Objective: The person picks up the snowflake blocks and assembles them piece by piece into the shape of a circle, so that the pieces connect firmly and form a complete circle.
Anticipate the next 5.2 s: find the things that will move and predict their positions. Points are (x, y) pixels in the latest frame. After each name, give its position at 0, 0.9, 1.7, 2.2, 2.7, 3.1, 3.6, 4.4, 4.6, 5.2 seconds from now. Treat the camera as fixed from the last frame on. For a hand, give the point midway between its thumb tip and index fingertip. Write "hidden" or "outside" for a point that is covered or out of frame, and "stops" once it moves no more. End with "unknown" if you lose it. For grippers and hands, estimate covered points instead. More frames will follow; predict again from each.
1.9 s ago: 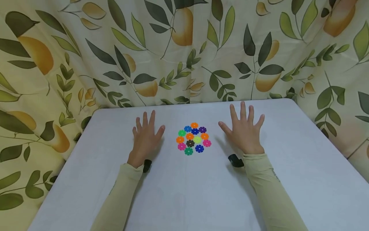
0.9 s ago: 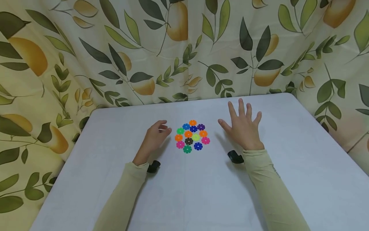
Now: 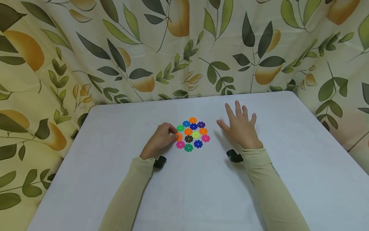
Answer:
orange snowflake block: (179, 137) (175, 127) (179, 129) (182, 130) (186, 131) (190, 131) (190, 132) (190, 131) (188, 131) (183, 131)
pink snowflake block: (206, 138) (206, 138) (215, 134) (214, 131) (205, 131) (199, 131) (197, 132) (194, 130) (192, 129) (186, 129)
left hand: (184, 135) (183, 126) (185, 129) (190, 132) (194, 133) (197, 134) (198, 135) (197, 131) (193, 129) (192, 127)

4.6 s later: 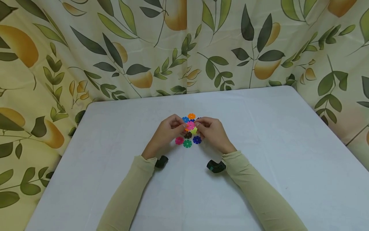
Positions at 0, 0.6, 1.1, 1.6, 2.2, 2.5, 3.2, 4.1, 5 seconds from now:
orange snowflake block: (186, 128) (181, 127) (181, 128) (180, 127) (184, 128) (185, 129) (184, 125) (184, 132) (178, 133)
pink snowflake block: (190, 126) (185, 125) (185, 127) (187, 127) (190, 128) (190, 128) (190, 124) (188, 128) (181, 128)
dark blue snowflake block: (197, 140) (196, 140) (204, 135) (204, 129) (197, 130) (196, 130) (196, 123) (192, 124) (184, 123)
right hand: (201, 124) (201, 138) (210, 135) (210, 129) (204, 131) (203, 130) (204, 126) (200, 126) (194, 138)

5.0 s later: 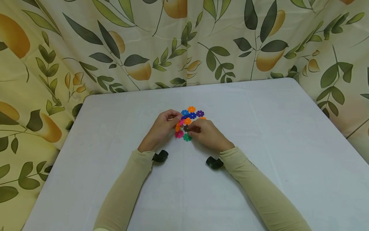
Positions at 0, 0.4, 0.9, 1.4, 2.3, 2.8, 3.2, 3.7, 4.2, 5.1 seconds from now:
orange snowflake block: (178, 127) (177, 127) (176, 128) (180, 136) (182, 138) (183, 138) (182, 140) (176, 133) (172, 130) (179, 141)
pink snowflake block: (181, 123) (180, 122) (180, 125) (183, 131) (186, 133) (187, 133) (186, 136) (179, 130) (171, 125) (175, 135)
dark blue snowflake block: (184, 117) (183, 118) (183, 118) (188, 127) (190, 129) (191, 128) (191, 130) (184, 122) (175, 119) (176, 128)
teal green snowflake block: (187, 137) (188, 137) (198, 131) (202, 126) (197, 127) (196, 126) (195, 129) (189, 119) (178, 114) (179, 122)
pink snowflake block: (179, 134) (179, 134) (179, 134) (179, 134) (179, 134) (179, 134) (179, 134) (179, 134) (179, 134) (187, 137)
left hand: (188, 117) (187, 115) (187, 118) (192, 123) (196, 126) (197, 127) (196, 129) (190, 121) (182, 113) (184, 122)
right hand: (194, 132) (194, 137) (204, 131) (208, 123) (203, 124) (203, 124) (201, 125) (201, 119) (188, 131) (192, 136)

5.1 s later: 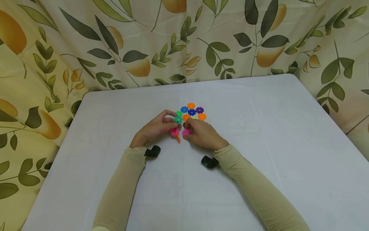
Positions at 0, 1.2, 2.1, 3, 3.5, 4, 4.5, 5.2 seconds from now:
orange snowflake block: (178, 138) (178, 143) (176, 146) (174, 143) (175, 144) (175, 144) (174, 145) (171, 146)
dark blue snowflake block: (175, 125) (179, 129) (179, 132) (171, 129) (172, 131) stops
teal green snowflake block: (178, 119) (183, 124) (184, 128) (174, 124) (174, 126) (174, 126) (177, 127) (178, 128)
pink snowflake block: (186, 133) (190, 124) (189, 125) (178, 120) (178, 120) (178, 121) (181, 122) (185, 125)
brown snowflake block: hidden hidden hidden (187, 125) (189, 125) (194, 128) (201, 123) (195, 122)
left hand: (183, 119) (189, 125) (190, 128) (180, 121) (181, 120) (183, 119) (187, 122) (188, 124)
right hand: (191, 133) (198, 124) (196, 128) (193, 124) (194, 127) (199, 128) (209, 123) (203, 122)

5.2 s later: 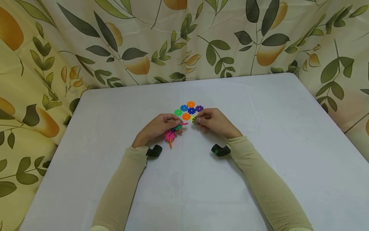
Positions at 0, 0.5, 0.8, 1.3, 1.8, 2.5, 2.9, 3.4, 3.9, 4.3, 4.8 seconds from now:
orange snowflake block: (171, 144) (171, 144) (171, 144) (172, 143) (172, 142) (173, 141) (176, 137) (176, 131) (184, 127) (188, 132) (187, 138)
pink snowflake block: (170, 137) (171, 136) (171, 136) (171, 136) (171, 135) (172, 134) (172, 131) (170, 127) (177, 124) (180, 131) (180, 135)
dark blue snowflake block: (173, 130) (174, 130) (174, 130) (174, 129) (174, 129) (174, 128) (172, 125) (169, 120) (174, 118) (178, 125) (178, 129)
teal green snowflake block: (178, 127) (179, 127) (179, 127) (179, 126) (178, 126) (179, 125) (176, 120) (171, 115) (173, 113) (176, 120) (176, 124)
pink snowflake block: (184, 124) (185, 124) (185, 124) (185, 123) (184, 122) (184, 121) (181, 115) (173, 109) (175, 106) (177, 114) (177, 117)
brown snowflake block: (195, 121) (191, 123) (191, 123) (190, 122) (189, 121) (189, 119) (186, 112) (176, 104) (177, 100) (179, 108) (179, 111)
left hand: (188, 123) (188, 123) (188, 123) (188, 122) (186, 122) (188, 119) (184, 114) (176, 109) (178, 105) (182, 111) (184, 115)
right hand: (203, 121) (199, 123) (198, 123) (198, 122) (196, 122) (196, 118) (201, 112) (201, 112) (200, 118) (201, 120) (205, 114)

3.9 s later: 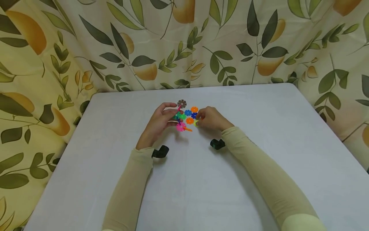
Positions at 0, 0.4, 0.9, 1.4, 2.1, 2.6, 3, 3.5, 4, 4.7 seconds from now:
orange snowflake block: (188, 130) (191, 135) (190, 141) (194, 141) (193, 146) (193, 142) (192, 144) (191, 144) (187, 140) (183, 140)
pink snowflake block: (181, 127) (184, 133) (184, 138) (187, 139) (186, 143) (186, 140) (185, 141) (184, 140) (179, 137) (176, 136)
dark blue snowflake block: (179, 121) (182, 128) (182, 132) (185, 134) (184, 136) (184, 134) (183, 135) (182, 134) (178, 131) (175, 130)
teal green snowflake block: (178, 116) (180, 123) (180, 127) (182, 128) (182, 131) (182, 129) (180, 130) (180, 129) (176, 125) (174, 123)
pink snowflake block: (180, 110) (181, 117) (181, 121) (184, 122) (185, 125) (184, 123) (183, 123) (184, 122) (180, 117) (178, 116)
brown snowflake block: (182, 104) (183, 111) (184, 115) (186, 116) (187, 120) (187, 118) (186, 120) (187, 119) (185, 115) (183, 112)
yellow snowflake block: (197, 123) (198, 122) (201, 117) (198, 112) (194, 118) (194, 117) (192, 118) (192, 118) (189, 113) (188, 112)
left hand: (183, 108) (186, 115) (188, 119) (191, 120) (192, 122) (192, 120) (191, 120) (192, 120) (189, 115) (188, 111)
right hand: (203, 122) (204, 124) (208, 119) (205, 115) (202, 120) (202, 119) (199, 120) (200, 120) (197, 116) (198, 111)

